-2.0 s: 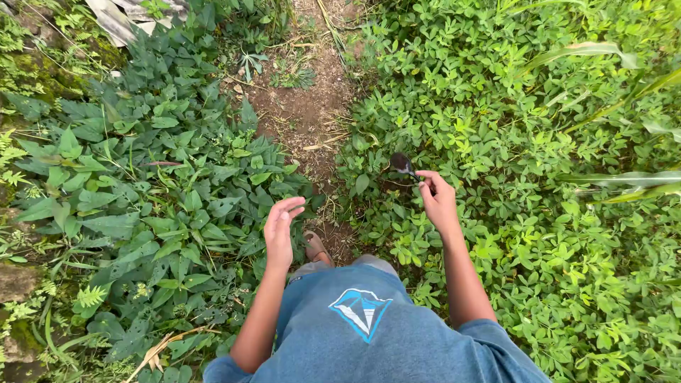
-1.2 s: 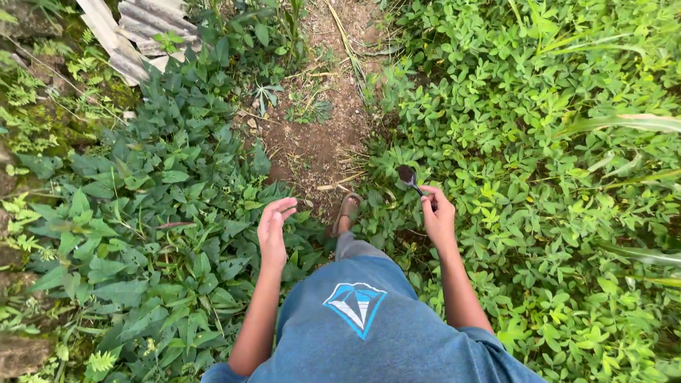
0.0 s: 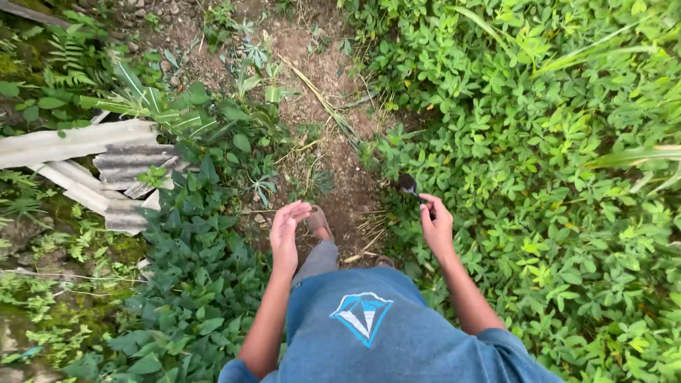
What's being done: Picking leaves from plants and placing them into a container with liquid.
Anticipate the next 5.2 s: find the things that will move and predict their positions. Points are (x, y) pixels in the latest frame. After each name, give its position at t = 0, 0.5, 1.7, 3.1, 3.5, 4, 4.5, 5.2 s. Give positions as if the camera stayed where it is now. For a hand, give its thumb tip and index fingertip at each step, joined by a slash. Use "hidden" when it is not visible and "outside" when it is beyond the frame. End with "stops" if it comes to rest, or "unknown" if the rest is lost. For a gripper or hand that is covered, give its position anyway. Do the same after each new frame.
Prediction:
metal spoon with black handle: (415, 194) (388, 169) (444, 131) hidden (438, 118) (482, 126) (511, 151) (450, 298)
left hand: (291, 217)/(299, 203) (266, 139)/(277, 134) (391, 79)/(394, 71) (369, 81)/(375, 90) (382, 68)/(387, 77) (411, 62)/(416, 69) (449, 60)/(457, 75) (468, 151)/(468, 170)
right hand: (421, 205)/(421, 195) (391, 180)/(394, 171) (441, 137)/(447, 132) (433, 123)/(435, 120) (439, 123)/(440, 120) (481, 134)/(485, 129) (502, 159)/(513, 155) (438, 301)/(448, 306)

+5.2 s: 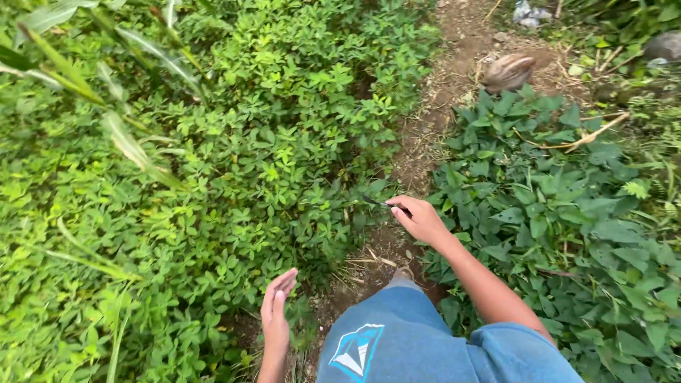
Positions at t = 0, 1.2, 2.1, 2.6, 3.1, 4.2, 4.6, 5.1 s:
metal spoon with black handle: (384, 205) (563, 194) (534, 64) (538, 52) outside outside outside outside
left hand: (279, 290)/(289, 274) (448, 160)/(455, 158) (418, 55)/(426, 54) (459, 22)/(467, 27) outside outside outside outside
right hand: (394, 211)/(390, 202) (567, 206)/(571, 198) (538, 72)/(541, 66) (544, 56)/(541, 56) outside outside outside outside

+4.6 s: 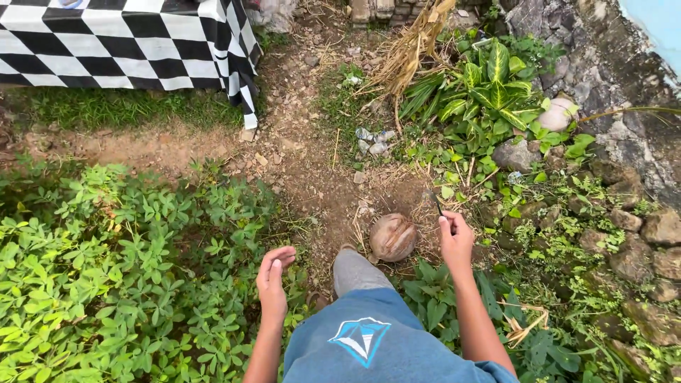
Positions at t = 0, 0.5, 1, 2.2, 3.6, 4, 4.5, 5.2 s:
metal spoon with black handle: (438, 209) (429, 127) (424, 69) outside outside outside outside outside
left hand: (276, 260)/(288, 249) (282, 160)/(292, 154) (290, 89)/(299, 87) outside outside outside outside outside
right hand: (442, 218)/(442, 215) (433, 135)/(428, 136) (429, 74)/(421, 80) outside outside outside outside outside

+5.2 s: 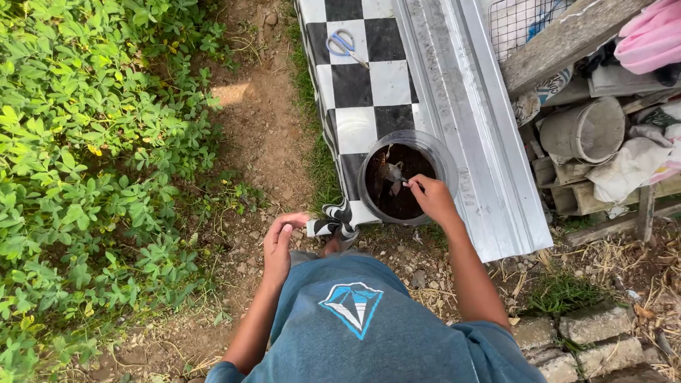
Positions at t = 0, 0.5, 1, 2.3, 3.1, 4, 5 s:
metal spoon with black handle: (401, 179) (381, 177) (291, 240) (50, 326) outside outside (24, 323)
left hand: (289, 226)/(302, 218) (248, 276)/(258, 262) outside outside outside outside outside
right hand: (412, 183)/(410, 182) (392, 182)/(392, 180) (299, 242)/(302, 240) (51, 321)/(59, 314) outside outside (20, 323)/(27, 319)

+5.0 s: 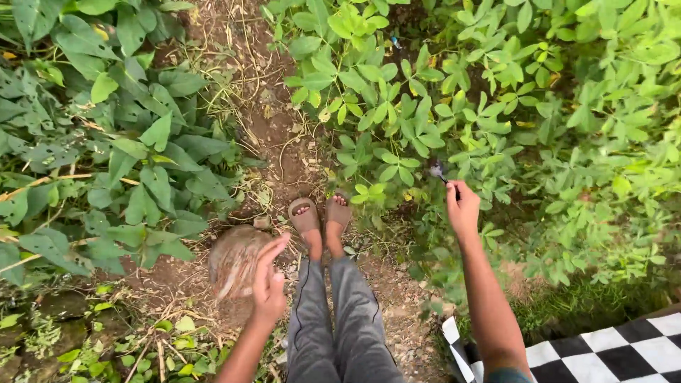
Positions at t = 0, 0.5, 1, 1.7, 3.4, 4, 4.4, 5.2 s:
metal spoon with black handle: (442, 177) hidden hidden (481, 189) outside outside outside outside
left hand: (279, 271)/(282, 244) (271, 265)/(275, 245) (277, 275)/(281, 254) outside unknown
right hand: (450, 184)/(449, 184) (391, 132)/(398, 123) (402, 121)/(398, 121) (482, 199)/(474, 194) outside outside outside outside

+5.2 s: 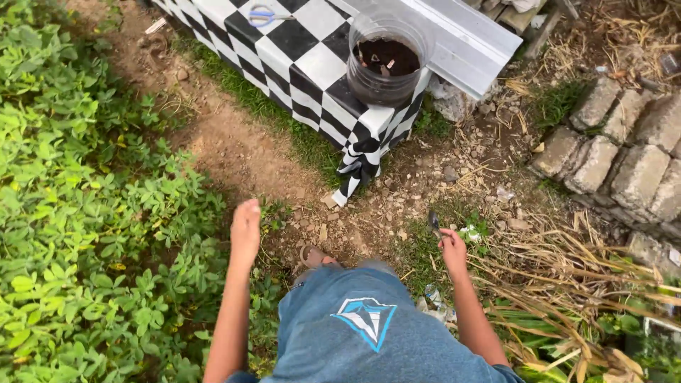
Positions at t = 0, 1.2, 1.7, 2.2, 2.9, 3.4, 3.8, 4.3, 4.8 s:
metal spoon with black handle: (437, 229) (467, 28) (420, 14) (372, 59) (372, 42) (389, 24) (411, 17) (383, 45) (373, 160)
left hand: (259, 208)/(260, 200) (354, 68)/(354, 67) (345, 63)/(346, 64) (327, 95)/(327, 91) (329, 93)/(329, 91) (342, 87)/(344, 82) (352, 87)/(354, 82) (354, 183)/(348, 173) (408, 336)/(395, 321)
right hand: (443, 235)/(439, 230) (477, 30)/(472, 25) (431, 13)/(426, 9) (377, 55)/(380, 54) (379, 37)/(376, 39) (400, 21)/(394, 22) (422, 15)/(416, 14) (394, 41)/(387, 40) (381, 153)/(375, 155)

